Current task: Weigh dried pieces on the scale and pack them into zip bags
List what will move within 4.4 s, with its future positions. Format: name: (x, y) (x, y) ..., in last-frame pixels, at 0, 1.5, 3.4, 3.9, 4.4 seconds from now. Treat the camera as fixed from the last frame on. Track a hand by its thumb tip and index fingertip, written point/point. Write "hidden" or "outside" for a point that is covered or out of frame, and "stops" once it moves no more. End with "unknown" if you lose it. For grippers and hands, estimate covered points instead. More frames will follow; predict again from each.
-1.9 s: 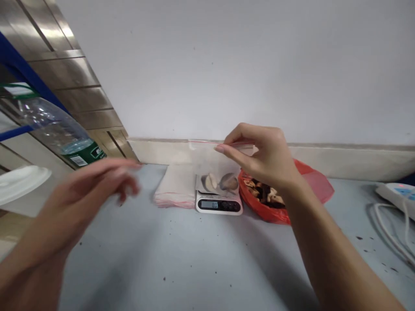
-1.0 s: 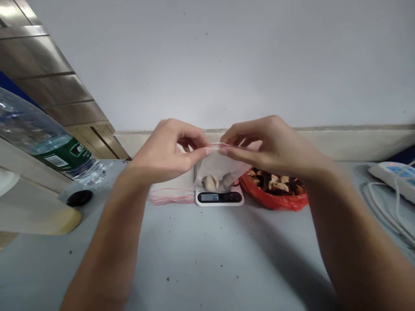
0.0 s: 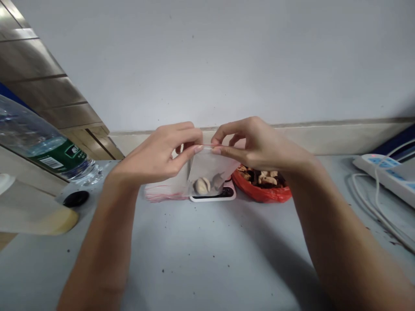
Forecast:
clear zip bag with a few pale dried pieces: (210, 173) (192, 161) (329, 183) stops
red plastic bag of dried pieces: (263, 181) (263, 181) (272, 169) (269, 168) (269, 166)
left hand: (201, 147)/(192, 158) (182, 132)/(181, 140) (253, 185)/(247, 198) unknown
right hand: (207, 152)/(216, 156) (236, 140)/(232, 132) (273, 155)/(284, 160) (269, 148)/(268, 151) (258, 183)/(256, 174)

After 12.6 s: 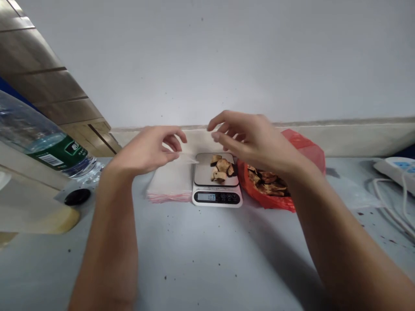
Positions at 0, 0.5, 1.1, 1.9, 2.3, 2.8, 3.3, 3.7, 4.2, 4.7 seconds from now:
small handful of tan dried pieces: (222, 169) (222, 169) (222, 169) (219, 167) (221, 168) (222, 158) (217, 152) (192, 177) (217, 183) (218, 170)
clear zip bag with red seal line: (178, 162) (192, 139) (198, 151) (187, 166) (191, 168) (197, 170) (203, 165) (198, 161) (218, 163) (219, 151)
left hand: (178, 154)/(183, 148) (198, 127)/(198, 123) (209, 169)/(204, 132) (191, 181)/(190, 154) (197, 184)/(194, 156) (205, 187)/(198, 158) (218, 181)/(211, 158) (216, 168)/(214, 139) (219, 151)/(218, 136) (214, 131)/(204, 128)
right hand: (214, 136)/(202, 138) (198, 140)/(206, 157) (215, 135)/(220, 142) (217, 178)/(214, 172) (224, 176)/(214, 178) (216, 161)/(217, 164) (210, 162)/(206, 156) (222, 138)/(204, 123) (221, 143)/(234, 144) (231, 137)/(257, 133)

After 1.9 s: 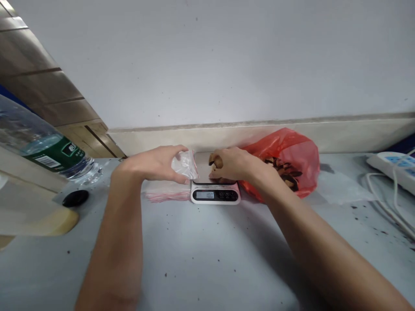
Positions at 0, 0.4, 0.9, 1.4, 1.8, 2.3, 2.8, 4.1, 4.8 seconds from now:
small handful of tan dried pieces: (217, 165) (219, 166) (219, 156) (214, 149) (190, 175) (214, 180) (215, 167) (207, 168) (340, 126)
clear zip bag with red seal line: (185, 165) (189, 166) (195, 169) (201, 163) (195, 160) (215, 160) (216, 148) (215, 153) (398, 114)
left hand: (190, 180)/(188, 153) (195, 182)/(192, 155) (204, 185)/(196, 157) (216, 179)/(209, 157) (213, 166)/(211, 138) (216, 149)/(215, 134) (211, 129)/(201, 127) (201, 128)/(193, 138) (305, 147)/(310, 139)
right hand: (215, 176)/(212, 170) (222, 173)/(212, 176) (213, 159)/(215, 162) (208, 160)/(203, 155) (218, 136)/(201, 121) (218, 141)/(231, 141) (227, 135)/(252, 130) (240, 136)/(251, 141) (387, 117)/(351, 113)

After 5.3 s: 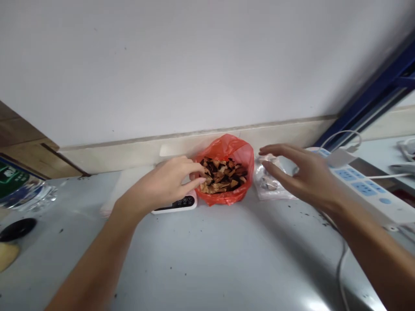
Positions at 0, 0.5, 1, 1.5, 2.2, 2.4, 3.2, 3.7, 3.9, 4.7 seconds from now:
handful of brown and dark dried pieces: hidden hidden (213, 175) (216, 165) (158, 179) (155, 182) stops
clear zip bag with red seal line: hidden hidden hidden hidden (125, 196) (125, 196) (124, 173) (127, 173) (130, 173) (132, 170)
small dark dried piece: hidden hidden hidden hidden hidden hidden (184, 167) (202, 161) hidden hidden
left hand: (203, 177)/(203, 186) (185, 181)/(187, 190) (180, 181)/(180, 190) (172, 180)/(174, 186) (137, 184)/(143, 179) (137, 204)/(140, 187) (117, 166)/(127, 164) (121, 167)/(133, 166) (125, 170)/(135, 166) (125, 168)/(133, 166)
right hand: (259, 164)/(248, 161) (216, 189)/(213, 182) (226, 181)/(216, 182) (224, 170)/(224, 168) (172, 179)/(164, 173) (170, 176)/(164, 168) (191, 171)/(176, 167) (210, 156)/(199, 160) (214, 151)/(202, 152) (174, 178)/(170, 178)

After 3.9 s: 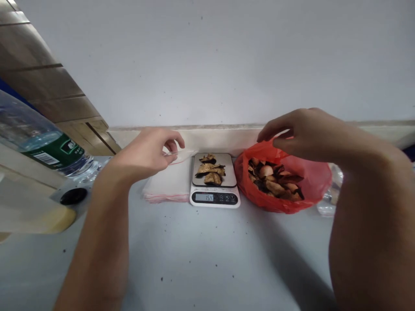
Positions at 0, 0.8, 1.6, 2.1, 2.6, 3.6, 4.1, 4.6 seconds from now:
flat tan dried piece: hidden (214, 165) (227, 155) (242, 157) (209, 167) hidden hidden hidden
blackish dried piece: hidden hidden (206, 162) (206, 162) (206, 162) (220, 150) (225, 150) hidden
left hand: (176, 154)/(181, 152) (176, 153)/(179, 152) (176, 153)/(179, 152) (175, 155)/(178, 156) (177, 156)/(179, 158) stops
right hand: (275, 146)/(257, 146) (217, 170)/(212, 170) (239, 160)/(237, 158) (256, 161)/(251, 155) (221, 170)/(217, 170) (226, 150)/(223, 154) (231, 150)/(228, 154) (248, 156)/(249, 158)

